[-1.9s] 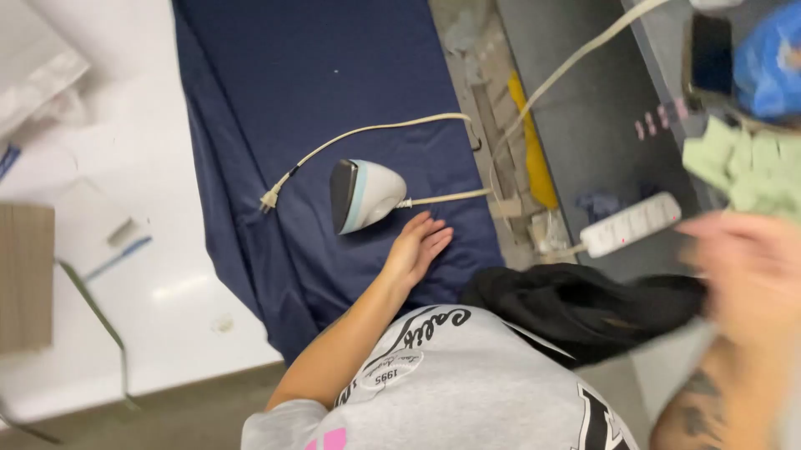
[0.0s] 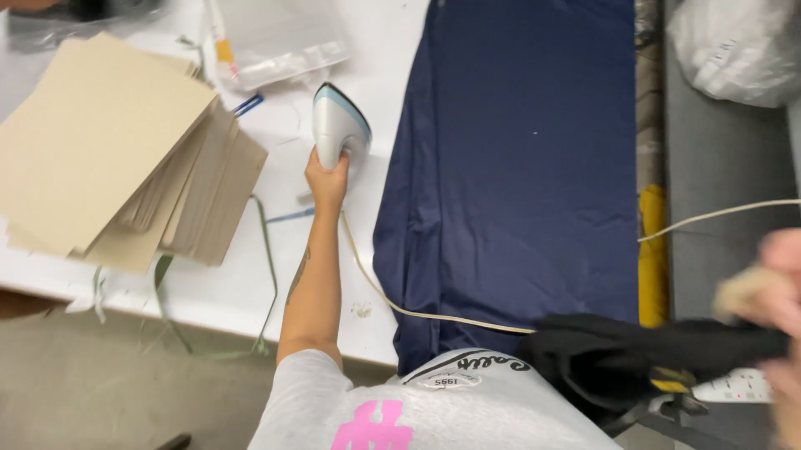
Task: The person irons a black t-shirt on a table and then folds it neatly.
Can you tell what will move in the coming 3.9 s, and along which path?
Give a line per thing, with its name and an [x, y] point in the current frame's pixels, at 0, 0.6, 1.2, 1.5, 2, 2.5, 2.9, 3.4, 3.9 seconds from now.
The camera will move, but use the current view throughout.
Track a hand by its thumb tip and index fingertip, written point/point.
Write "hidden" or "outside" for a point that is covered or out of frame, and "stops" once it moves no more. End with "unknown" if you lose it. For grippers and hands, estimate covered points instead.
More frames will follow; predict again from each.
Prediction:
black t-shirt: [632, 363] [540, 330] [611, 374] [615, 382] [619, 376] [603, 362] [596, 358] [587, 353] [623, 388]
cream iron power cord with plug: [451, 319] [449, 227] [396, 280] [390, 307] stops
left hand: [345, 152]/[332, 145] [351, 152]/[327, 140] [382, 276]/[379, 279] [558, 312]/[560, 274] [574, 279]/[579, 283] [535, 259]/[539, 268] [534, 259]/[539, 270] [525, 260]/[527, 267] [637, 350]/[640, 337]
right hand: [742, 354]/[773, 252] [483, 237]/[474, 239] [767, 252]/[733, 230] [717, 275]/[691, 251] [729, 342]/[768, 291] [665, 344]/[702, 305] [669, 341]/[706, 304] [658, 344]/[676, 296] [630, 346]/[647, 299]

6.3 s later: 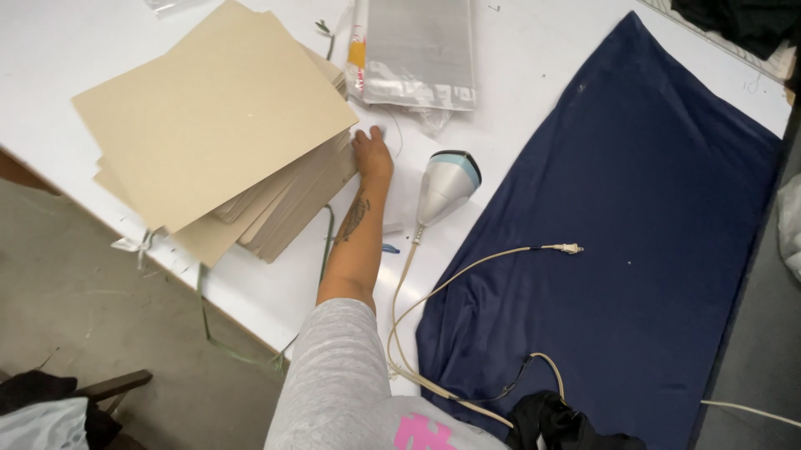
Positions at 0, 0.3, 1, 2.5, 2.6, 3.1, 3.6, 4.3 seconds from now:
black t-shirt: hidden [570, 429] outside outside outside outside outside outside
blue-handled thread snips: hidden [379, 179] outside outside outside outside outside outside
left hand: [378, 144]/[374, 137] [375, 181]/[375, 178] outside/[590, 428] outside outside outside outside outside

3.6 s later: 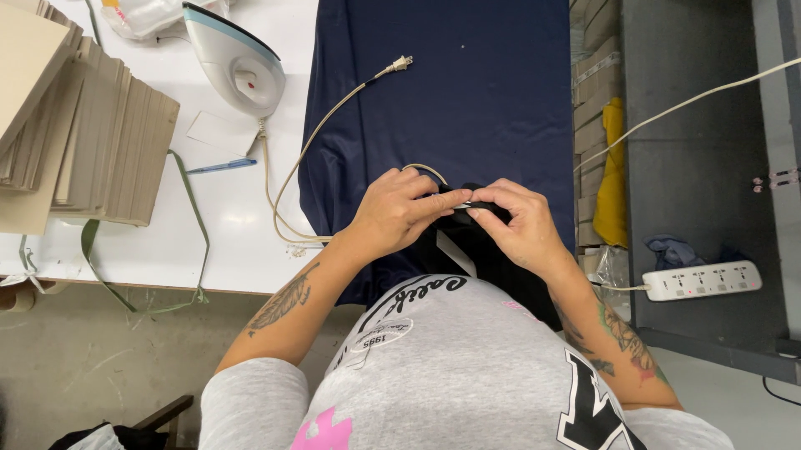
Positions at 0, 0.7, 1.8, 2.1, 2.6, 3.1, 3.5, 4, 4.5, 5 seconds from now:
blue-handled thread snips: [456, 205] [453, 205] [458, 209] [458, 210] [458, 211] [454, 215] [430, 216] [454, 215] [443, 207] [443, 206]
left hand: [450, 210]/[467, 194] [448, 212]/[463, 197] [451, 214]/[465, 200] [449, 215]/[466, 200] [449, 216]/[463, 202] [447, 216]/[463, 207] [462, 211]/[464, 202] [463, 203]/[465, 201] [458, 204]/[460, 201] [458, 209]/[454, 181]

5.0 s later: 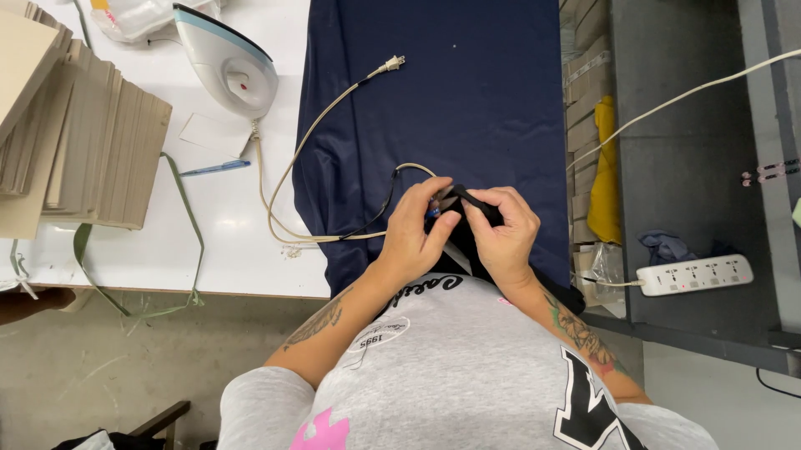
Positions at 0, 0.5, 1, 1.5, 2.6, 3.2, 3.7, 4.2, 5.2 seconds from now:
blue-handled thread snips: [439, 204] [454, 204] [452, 207] [451, 206] [426, 215] [433, 218] [428, 212] [427, 219] [426, 218]
left hand: [454, 207]/[450, 179] [450, 213]/[455, 190] [450, 212]/[462, 189] [448, 213]/[453, 187] [450, 205]/[449, 201] [449, 208]/[455, 204] [445, 209]/[448, 205] stops
right hand: [468, 197]/[470, 194] [467, 202]/[468, 198] [464, 205]/[467, 199] [465, 202]/[468, 196] [476, 203]/[479, 184] [468, 212]/[483, 177] [476, 209]/[500, 171] [471, 212]/[492, 173] [467, 208]/[487, 176]

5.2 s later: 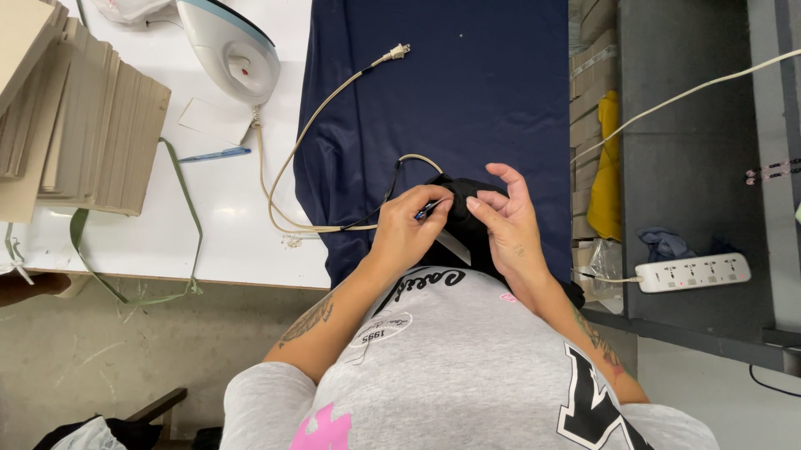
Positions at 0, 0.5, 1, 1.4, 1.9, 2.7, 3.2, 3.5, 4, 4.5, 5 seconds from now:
blue-handled thread snips: [428, 210] [425, 207] [436, 209] [446, 221] [443, 210] [431, 211] [457, 199] [459, 198] [454, 191] [461, 200] [449, 207]
left hand: [446, 202]/[452, 198] [445, 197]/[446, 182] [459, 204]/[462, 199] [456, 205]/[458, 198] [456, 203]/[460, 201] [444, 202]/[451, 197] [456, 207]/[458, 189] [458, 207]/[461, 189] [453, 196]/[460, 183] [460, 208]/[464, 189] [467, 211]/[457, 188]
right hand: [469, 201]/[490, 169] [477, 203]/[485, 183] [475, 199]/[469, 196] [468, 202]/[471, 205] [466, 198]/[464, 201] [485, 185]/[478, 185] [482, 189]/[470, 189] [480, 191]/[468, 189] [477, 189]/[465, 190] [483, 189]/[476, 190] [484, 186]/[478, 190]

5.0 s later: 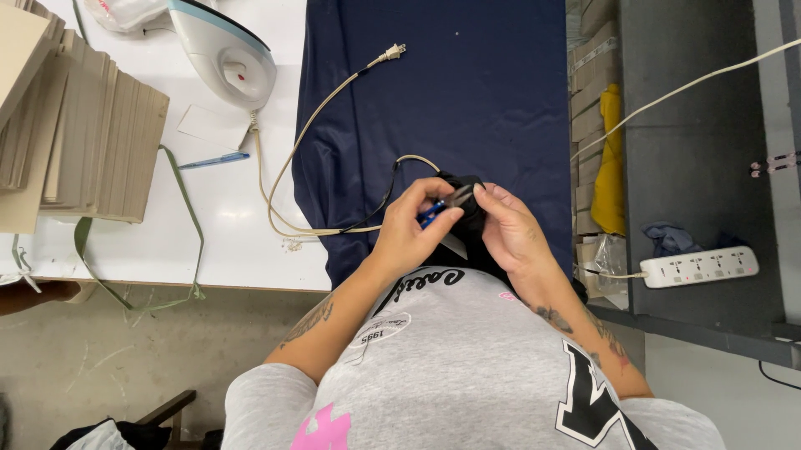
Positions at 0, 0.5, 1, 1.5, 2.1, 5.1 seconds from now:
blue-handled thread snips: [443, 206] [420, 199] [431, 196] [434, 200] [418, 188] [164, 213]
cream iron power cord with plug: [305, 231] [305, 231] [305, 231] [305, 231] [305, 231] [153, 196]
left hand: [461, 210]/[451, 187] [454, 198]/[453, 193] [447, 199]/[450, 198] [447, 193]/[451, 191] [441, 188]/[442, 178] [153, 226]/[165, 216]
right hand: [479, 185]/[474, 188] [469, 186]/[467, 189] [466, 184]/[463, 188] [465, 185]/[466, 188] [488, 171]/[476, 174] unknown

